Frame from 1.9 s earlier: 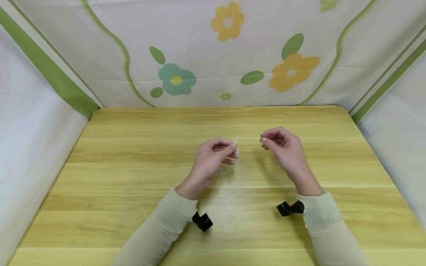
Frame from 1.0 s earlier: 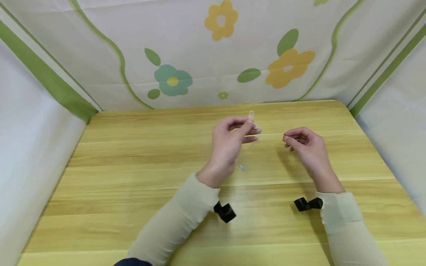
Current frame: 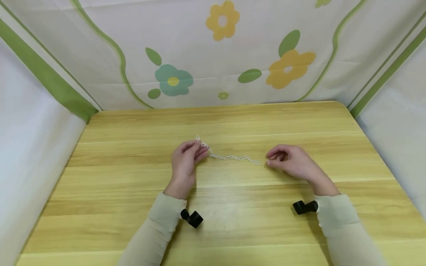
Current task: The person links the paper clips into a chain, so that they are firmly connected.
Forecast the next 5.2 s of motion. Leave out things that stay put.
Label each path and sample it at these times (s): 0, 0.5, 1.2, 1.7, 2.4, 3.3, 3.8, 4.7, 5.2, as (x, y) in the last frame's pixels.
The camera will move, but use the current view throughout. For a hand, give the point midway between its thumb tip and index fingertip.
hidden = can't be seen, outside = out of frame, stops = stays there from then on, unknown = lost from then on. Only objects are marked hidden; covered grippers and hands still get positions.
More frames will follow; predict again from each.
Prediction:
white paper clip chain: (226, 157) (218, 156) (217, 149) (227, 163) (231, 156) (233, 158) (233, 159) (232, 157) (235, 161)
white paper clip: (198, 140) (182, 140) (169, 136) (213, 135) hidden hidden hidden hidden hidden
left hand: (200, 141) (183, 143) (172, 137) (214, 140) (233, 149) (235, 155) (235, 154) (233, 151) (230, 157)
right hand: (268, 160) (258, 165) (265, 148) (252, 143) (243, 141) (245, 146) (240, 145) (234, 155) (248, 153)

